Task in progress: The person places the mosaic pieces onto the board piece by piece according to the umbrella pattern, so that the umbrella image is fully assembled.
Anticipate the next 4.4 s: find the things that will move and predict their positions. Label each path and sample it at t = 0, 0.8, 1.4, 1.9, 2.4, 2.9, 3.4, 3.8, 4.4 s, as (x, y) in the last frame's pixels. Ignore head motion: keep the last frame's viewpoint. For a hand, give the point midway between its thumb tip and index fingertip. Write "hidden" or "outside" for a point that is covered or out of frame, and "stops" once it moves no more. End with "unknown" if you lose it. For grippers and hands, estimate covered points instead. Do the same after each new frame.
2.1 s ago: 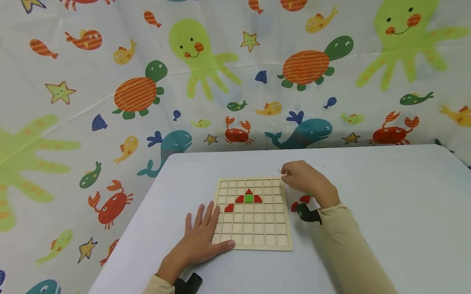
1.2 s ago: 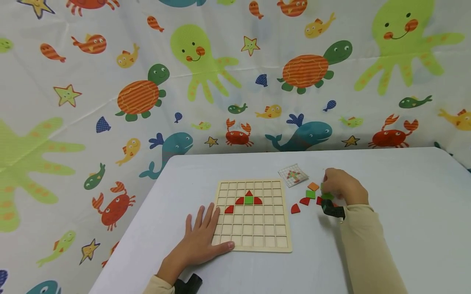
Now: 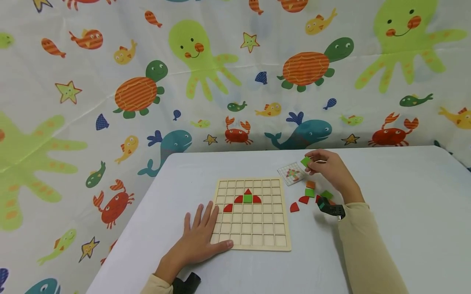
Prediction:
green square tile: (305, 162) (278, 161) (257, 175) (246, 185) (238, 194) (238, 206) stops
right hand: (304, 160) (277, 161) (255, 175) (243, 185) (237, 196) (239, 207) stops

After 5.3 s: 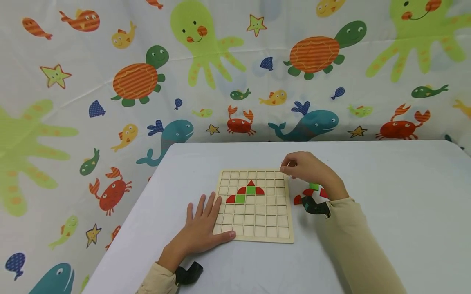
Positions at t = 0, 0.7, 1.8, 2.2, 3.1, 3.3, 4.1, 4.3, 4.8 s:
orange square tile: hidden hidden hidden (297, 165) (266, 173) (261, 176) (253, 198) stops
right hand: (278, 171) (310, 174) (309, 173) (294, 165) (262, 171) (257, 175) (249, 196) stops

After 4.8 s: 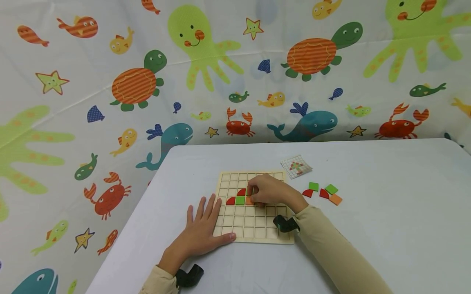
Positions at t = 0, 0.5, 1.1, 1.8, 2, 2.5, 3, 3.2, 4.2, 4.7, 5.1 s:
green square tile: (313, 186) (313, 186) (313, 186) (313, 186) (313, 186) (313, 187) (312, 185) (310, 182) (276, 181) (264, 191) (262, 201)
right hand: (246, 200) (249, 192) (270, 182) (299, 179) (308, 180) (312, 188) (312, 188) (310, 186) (274, 179) (260, 191) (258, 198)

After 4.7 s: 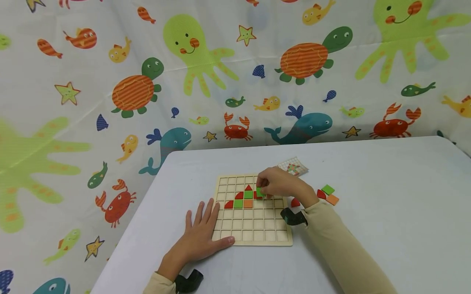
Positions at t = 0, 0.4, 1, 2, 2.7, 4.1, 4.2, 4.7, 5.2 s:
green square tile: (261, 192) (259, 202) stops
red quarter-circle tile: (304, 194) (304, 194) (304, 194) (304, 194) (304, 194) hidden hidden (307, 190) (297, 187)
right hand: (256, 192) (254, 199) (254, 200) (255, 201) (268, 190) (302, 194) (303, 193) (307, 194) (293, 187)

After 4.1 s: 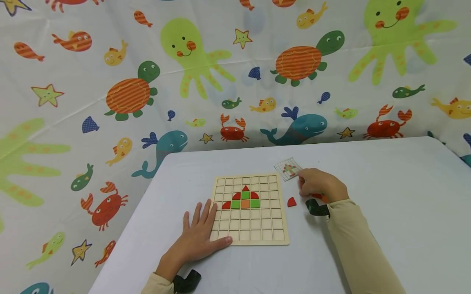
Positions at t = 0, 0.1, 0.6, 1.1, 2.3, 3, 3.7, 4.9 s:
red quarter-circle tile: hidden hidden (303, 190) (293, 187) (268, 194) (265, 203) stops
right hand: (299, 194) (299, 193) (303, 194) (290, 187) (261, 192) (259, 200) (257, 200) (268, 193)

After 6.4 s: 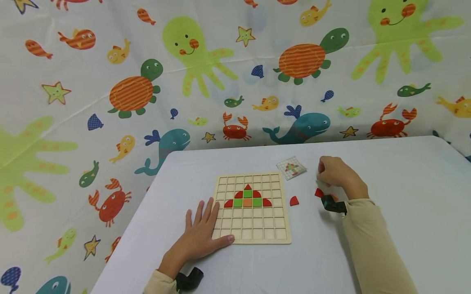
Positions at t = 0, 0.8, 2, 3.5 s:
green square tile: hidden (269, 180) (246, 209) (245, 214)
right hand: (315, 176) (265, 180) (242, 208) (241, 210)

